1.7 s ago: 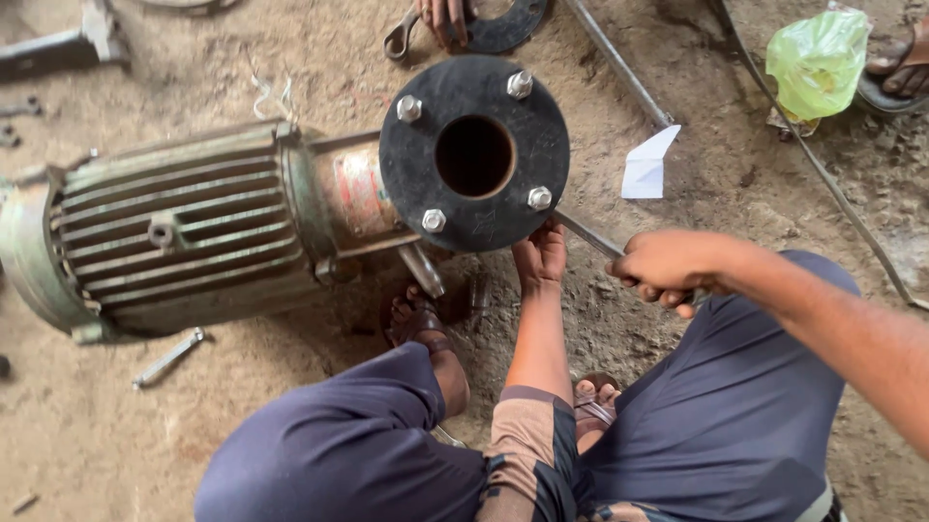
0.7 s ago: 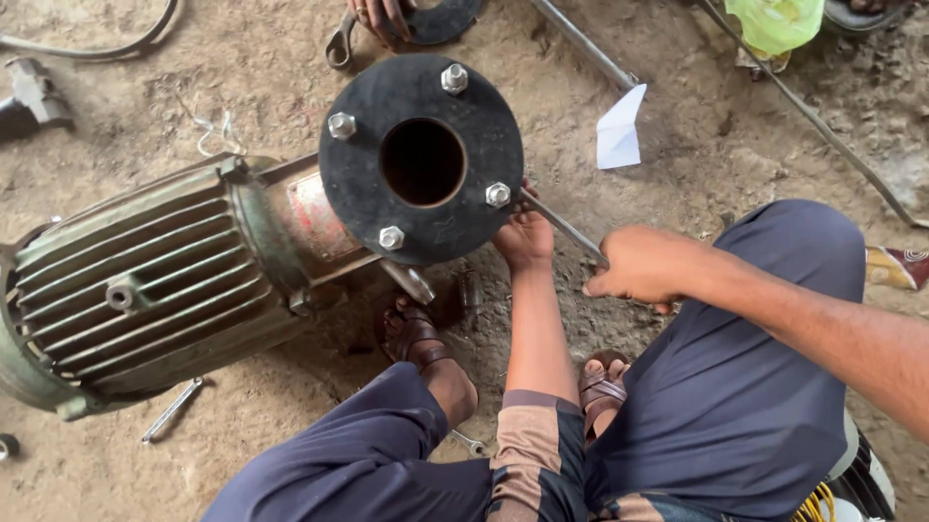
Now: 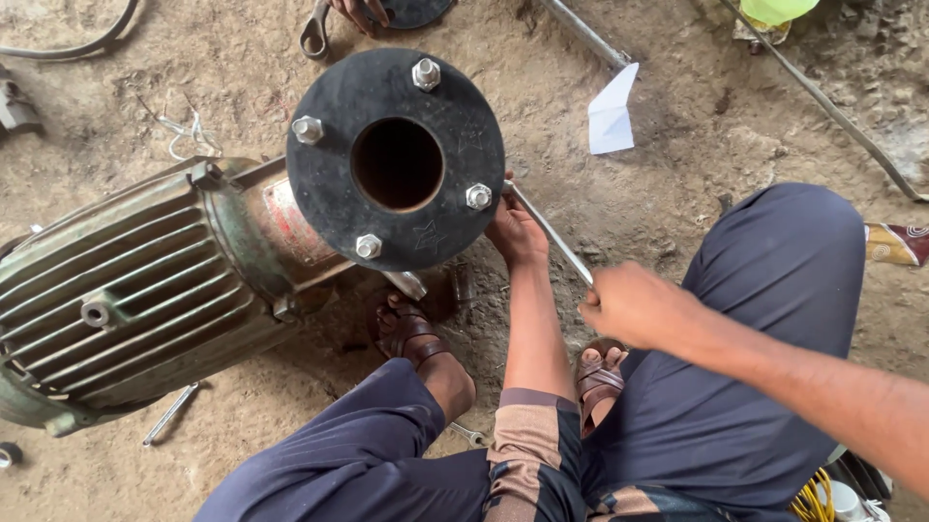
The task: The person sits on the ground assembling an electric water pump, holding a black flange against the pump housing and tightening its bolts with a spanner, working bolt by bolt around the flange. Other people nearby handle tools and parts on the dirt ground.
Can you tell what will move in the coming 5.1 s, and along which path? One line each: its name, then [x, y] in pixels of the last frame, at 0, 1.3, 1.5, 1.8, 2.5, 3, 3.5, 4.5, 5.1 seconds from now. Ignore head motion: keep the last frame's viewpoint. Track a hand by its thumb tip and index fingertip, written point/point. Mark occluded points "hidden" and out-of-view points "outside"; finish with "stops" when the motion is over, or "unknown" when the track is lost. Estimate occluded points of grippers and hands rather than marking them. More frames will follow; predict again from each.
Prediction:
long silver ring spanner: [578, 267] [531, 177] [519, 176] [522, 178] [521, 155] [526, 151] [526, 158] [519, 142] [505, 105]
left hand: [491, 183]/[490, 174] [535, 174]/[521, 181] [542, 211]/[523, 217] outside outside/[419, 20] outside [465, 33]/[432, 13] [463, 11]/[436, 0] outside
right hand: [588, 307]/[609, 308] [550, 137]/[557, 160] [546, 123]/[540, 169] [525, 133]/[538, 171] [514, 56]/[540, 88] outside/[541, 60] [521, 25]/[550, 63] outside/[509, 5] outside

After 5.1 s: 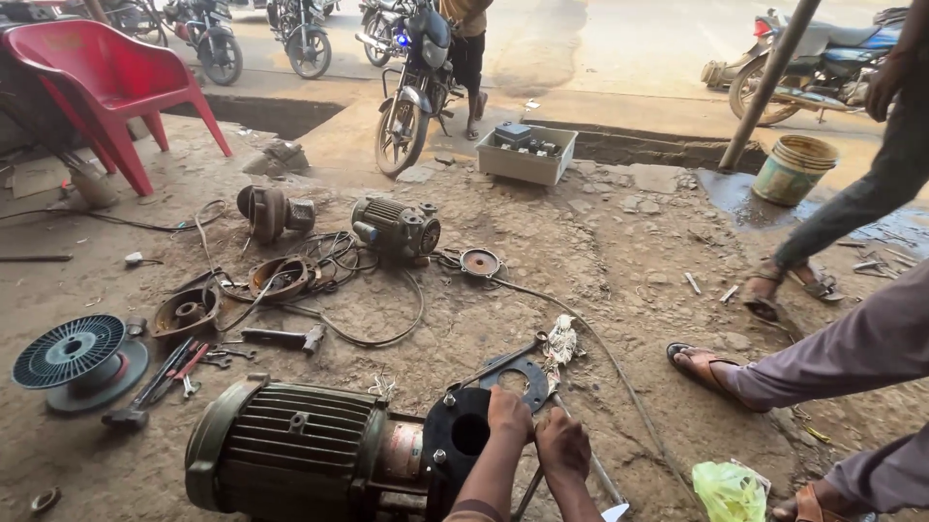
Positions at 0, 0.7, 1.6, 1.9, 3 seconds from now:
long silver ring spanner: [533, 484] [530, 479] [540, 486] [539, 493] outside
left hand: [533, 421]/[523, 410] [506, 414]/[499, 400] [457, 519]/[466, 472] outside/[476, 477] outside/[475, 484]
right hand: [543, 417]/[552, 423] [516, 446]/[509, 408] [557, 417]/[556, 424] [552, 428]/[544, 443] outside

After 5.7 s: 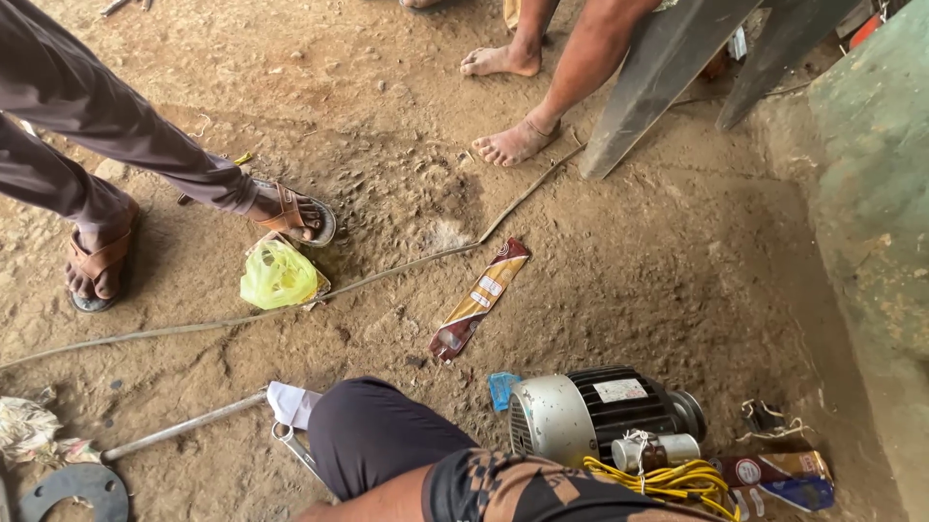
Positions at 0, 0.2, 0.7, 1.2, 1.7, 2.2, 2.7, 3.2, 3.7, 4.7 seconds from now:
right hand: [334, 500]/[334, 499] outside outside outside outside outside outside outside outside [690, 212]/[693, 211]

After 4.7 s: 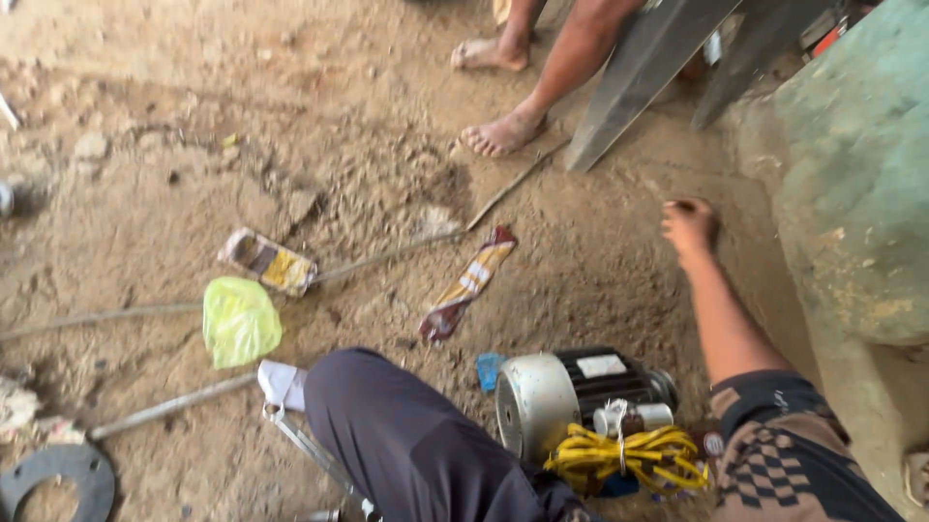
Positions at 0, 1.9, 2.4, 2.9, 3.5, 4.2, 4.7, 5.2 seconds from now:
rusty open-ended spanner: hidden hidden outside [570, 169] [363, 478] outside outside outside
right hand: [666, 199]/[669, 198] outside outside [563, 238]/[548, 220] outside/[396, 514] outside outside outside

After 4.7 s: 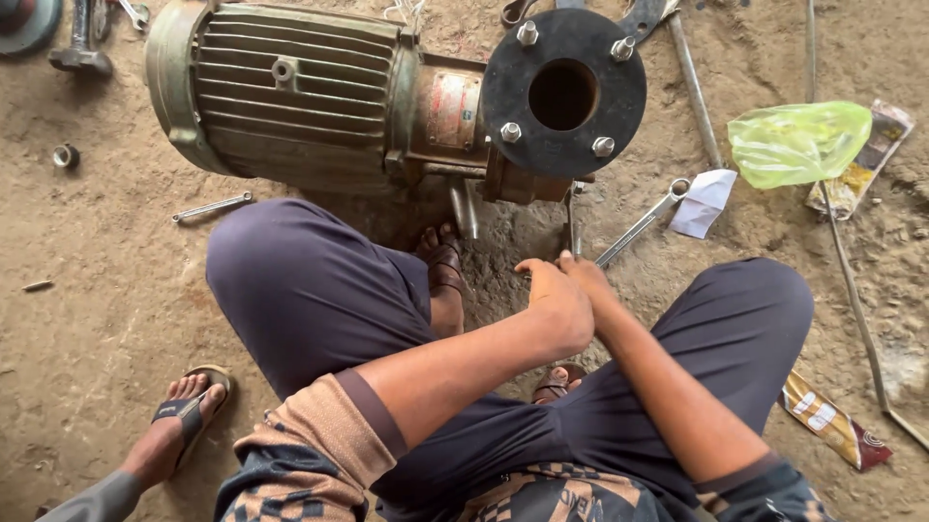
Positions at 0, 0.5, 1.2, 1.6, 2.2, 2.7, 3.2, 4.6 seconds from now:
long silver ring spanner: [631, 235] [631, 235] [631, 235] [631, 235] [631, 235] [631, 235] [620, 235] [616, 258]
left hand: [572, 323]/[562, 312] [562, 270]/[552, 256] [576, 197]/[582, 185] [582, 197]/[586, 196] [582, 196]/[589, 202] [582, 193]/[587, 207] [581, 192]/[584, 201] [579, 196]/[582, 208]
right hand: [564, 247]/[552, 271] [552, 255]/[545, 253] [550, 250]/[549, 267] [551, 251]/[555, 264] [537, 262]/[541, 266] [620, 230]/[632, 244] [580, 209]/[632, 220] [595, 226]/[599, 251]

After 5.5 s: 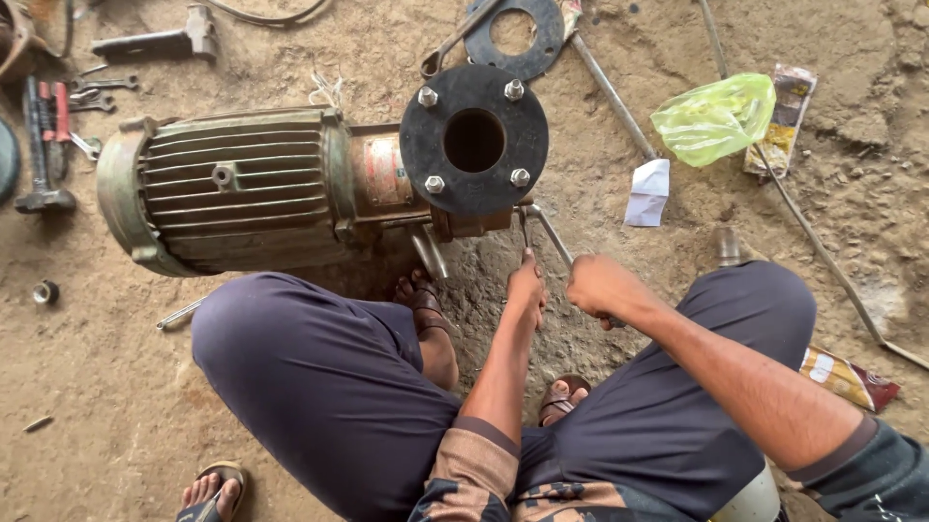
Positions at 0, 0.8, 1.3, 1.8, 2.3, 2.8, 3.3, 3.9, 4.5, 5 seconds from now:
long silver ring spanner: [575, 267] [575, 280] [575, 275] [572, 267] [569, 271] [570, 273] [560, 289] [551, 292] stops
rusty open-ended spanner: [530, 265] [531, 268] [530, 264] [532, 263] [533, 266] [537, 261] [529, 272] [508, 289] stops
left hand: [528, 247]/[538, 275] [564, 246]/[549, 271] [567, 248]/[544, 267] [565, 243]/[550, 269] [583, 227]/[557, 261] [580, 227]/[548, 240] [560, 244]/[535, 246] [577, 244]/[548, 239] [581, 187]/[566, 150] [589, 197]/[568, 162]
right hand: [576, 286]/[589, 299] [564, 320]/[585, 331] [563, 321]/[588, 326] [554, 302]/[554, 311] [553, 289]/[539, 289] [551, 269]/[541, 282] [528, 303]/[518, 301] [544, 179]/[534, 194] [534, 171]/[522, 168] [555, 176]/[542, 181]

